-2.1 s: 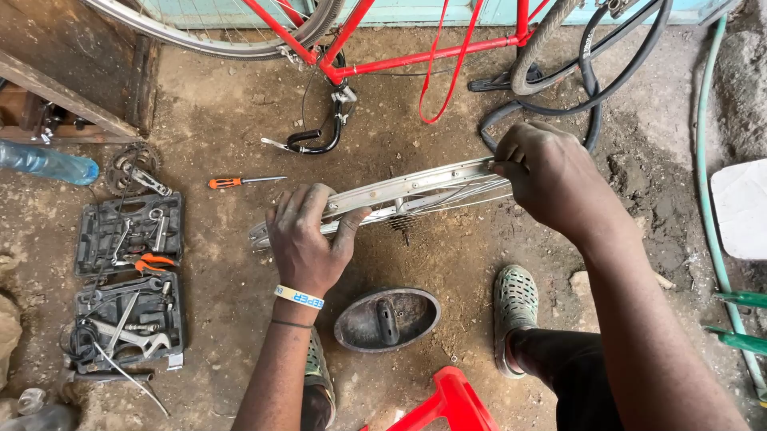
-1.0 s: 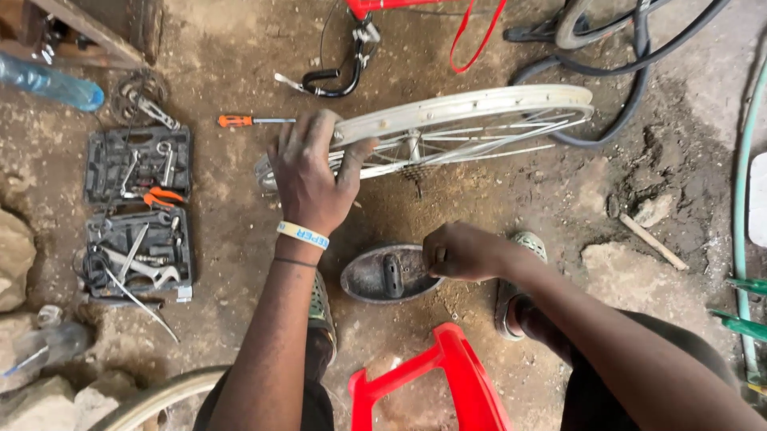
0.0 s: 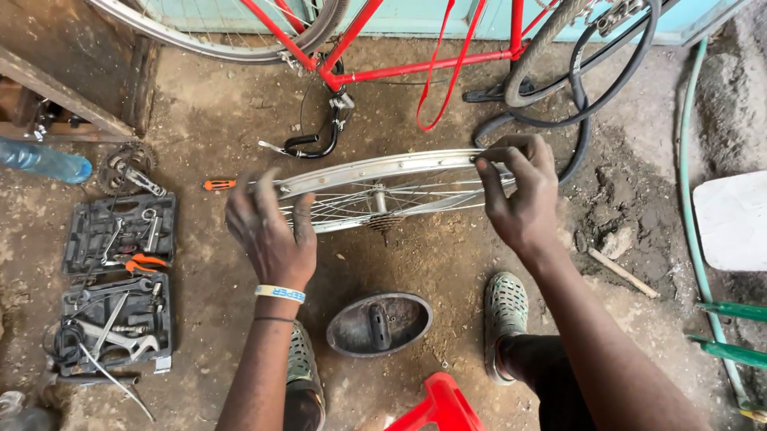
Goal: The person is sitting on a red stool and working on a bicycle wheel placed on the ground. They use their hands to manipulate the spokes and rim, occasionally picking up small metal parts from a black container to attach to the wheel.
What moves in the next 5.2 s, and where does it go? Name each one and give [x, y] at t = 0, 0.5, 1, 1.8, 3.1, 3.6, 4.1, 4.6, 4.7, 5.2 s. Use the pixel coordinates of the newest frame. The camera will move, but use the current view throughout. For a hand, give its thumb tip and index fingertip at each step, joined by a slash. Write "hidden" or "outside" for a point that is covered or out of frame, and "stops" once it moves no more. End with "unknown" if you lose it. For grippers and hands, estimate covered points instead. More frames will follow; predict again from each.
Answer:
silver spoked bicycle wheel without tire: [381, 195] [372, 197] [364, 197] [330, 198] [317, 212] [327, 219] [329, 212] [335, 219] [335, 219] [328, 215]
left hand: [313, 195]/[273, 169] [350, 191]/[351, 183] [317, 199]/[308, 210] [340, 193]/[342, 182] [357, 203]/[370, 194] [358, 202]/[373, 192] [363, 206]/[377, 209] [352, 205]/[369, 205] [353, 204]/[369, 206] [339, 204]/[353, 203]
right hand: [482, 158]/[483, 158] [471, 166]/[469, 165] [477, 183]/[484, 162] [458, 177]/[451, 151] [400, 179]/[397, 176] [422, 178]/[414, 163] [436, 184]/[429, 167] [473, 167]/[470, 164] [475, 165]/[472, 164] [456, 177]/[441, 173]

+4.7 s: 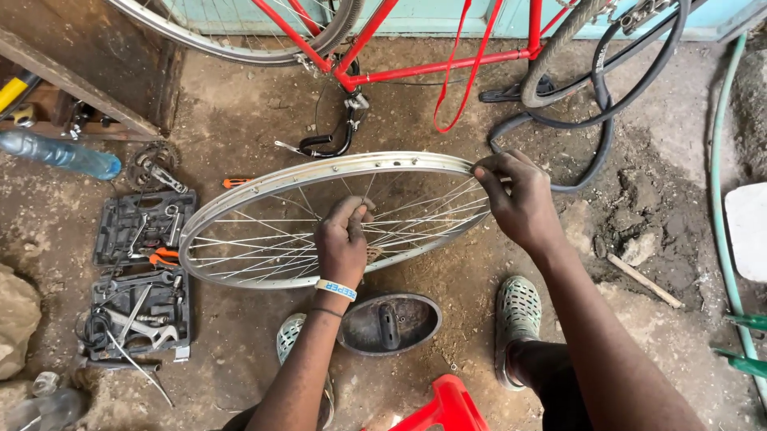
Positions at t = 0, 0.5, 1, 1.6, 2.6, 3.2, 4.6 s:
silver spoked bicycle wheel without tire: [339, 221] [332, 217] [325, 216] [329, 211] [326, 201] [306, 204] [300, 209]
left hand: [358, 206]/[373, 208] [344, 207]/[358, 206] [342, 209]/[355, 209] [338, 206]/[337, 197] [375, 215]/[380, 212] [375, 201]/[376, 196] [333, 209]/[339, 203]
right hand: [479, 169]/[477, 169] [459, 182]/[443, 178] [442, 196]/[414, 191] [482, 198]/[470, 190] [407, 221]/[395, 207] [399, 204]/[384, 188] [341, 224]/[344, 208]

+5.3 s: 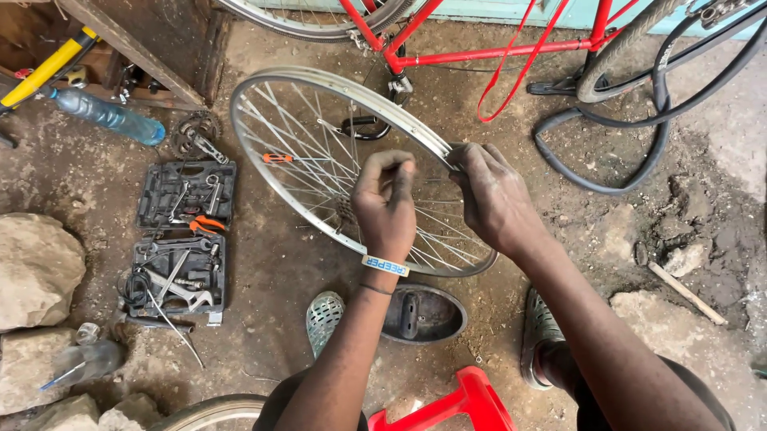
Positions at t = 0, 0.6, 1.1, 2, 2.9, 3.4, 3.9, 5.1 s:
silver spoked bicycle wheel without tire: [363, 176] [348, 194] [365, 202] [350, 217] [362, 215] [367, 216] stops
left hand: [408, 163]/[411, 158] [385, 162]/[395, 154] [417, 160]/[442, 168] [388, 169]/[396, 181] [379, 177]/[397, 183] stops
right hand: [453, 172]/[451, 166] [446, 153]/[443, 151] [477, 148]/[488, 150] [466, 177]/[426, 176] [484, 177]/[432, 173] [456, 193]/[424, 185] [458, 193]/[427, 187] [463, 193]/[428, 187]

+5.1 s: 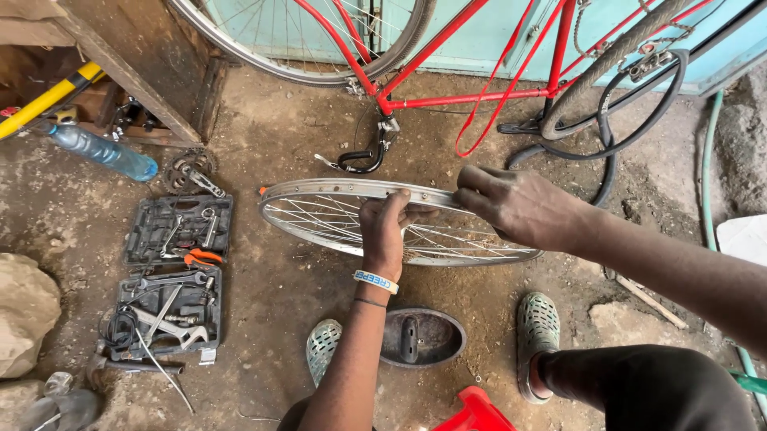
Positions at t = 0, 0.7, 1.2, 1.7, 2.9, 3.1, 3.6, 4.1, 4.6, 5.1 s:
silver spoked bicycle wheel without tire: [398, 223] [398, 224] [398, 224] [397, 224] [395, 224] [395, 225] [397, 218] [404, 215] [411, 213] [420, 206]
left hand: [409, 193]/[423, 197] [409, 189]/[422, 194] [411, 189]/[424, 193] [412, 190]/[429, 198] [416, 191]/[436, 201] [422, 190]/[444, 202] [416, 177]/[419, 190] [416, 181]/[436, 192] [431, 178]/[431, 191] [408, 175]/[414, 179]
right hand: [482, 200]/[452, 196] [477, 199]/[467, 203] [469, 202]/[463, 202] [486, 195]/[472, 200] [474, 196]/[476, 199] [480, 199]/[479, 203] [472, 248]/[469, 245] [441, 335]/[437, 335] [475, 275]/[465, 265] [515, 198]/[533, 189]

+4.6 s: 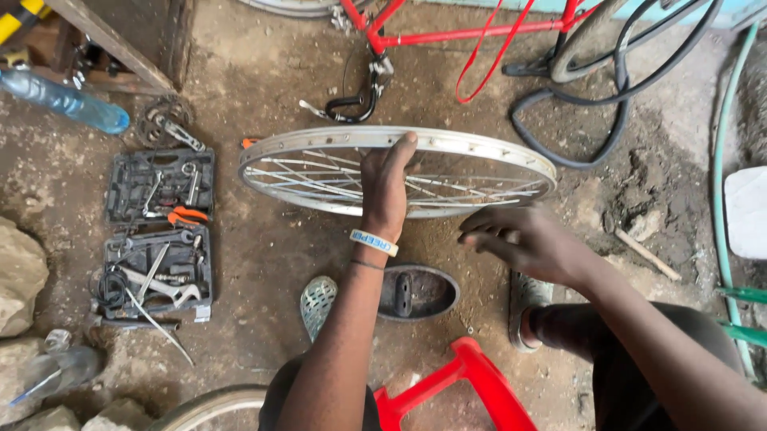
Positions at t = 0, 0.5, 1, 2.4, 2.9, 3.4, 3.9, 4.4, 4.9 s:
silver spoked bicycle wheel without tire: [398, 172] [409, 163] [418, 158] [413, 161] [414, 162] [413, 163] [426, 151] [423, 160] [410, 170]
left hand: [420, 131]/[422, 146] [395, 128]/[403, 132] [466, 188]/[468, 168] [295, 154]/[271, 148] [450, 145]/[455, 138] [441, 167]/[460, 158] [357, 149]/[350, 152] [489, 176]/[488, 156] [467, 171]/[464, 166]
right hand: [469, 240]/[458, 229] [518, 153]/[538, 143] [530, 146]/[537, 144] [531, 147]/[541, 143] [512, 156]/[527, 152] [510, 158]/[520, 141] [518, 148]/[523, 130] [530, 144]/[512, 137] [545, 148]/[530, 135]

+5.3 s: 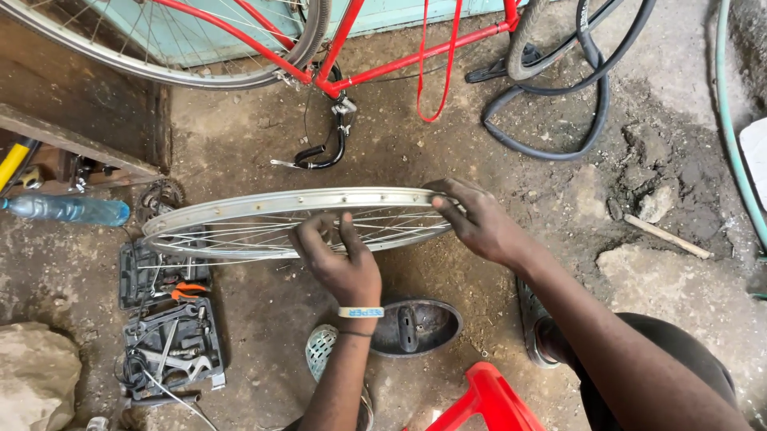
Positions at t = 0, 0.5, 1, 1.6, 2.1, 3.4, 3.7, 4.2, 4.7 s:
silver spoked bicycle wheel without tire: [309, 224] [293, 237] [289, 285] [284, 267] [296, 247] [321, 245] [324, 254] [323, 243] [319, 245]
left hand: [342, 213]/[331, 217] [359, 226]/[372, 207] [380, 230]/[395, 230] [393, 225]/[406, 223] [393, 219]/[404, 218] [368, 242]/[380, 224] [391, 243]/[399, 228] [385, 242]/[396, 229] [386, 232]/[393, 220]
right hand: [434, 198]/[421, 193] [399, 214]/[409, 199] [392, 214]/[395, 211] [400, 214]/[401, 215] [406, 205]/[410, 204] [409, 184]/[427, 186] [411, 183]/[428, 185] [420, 187]/[428, 186] [416, 194]/[417, 187]

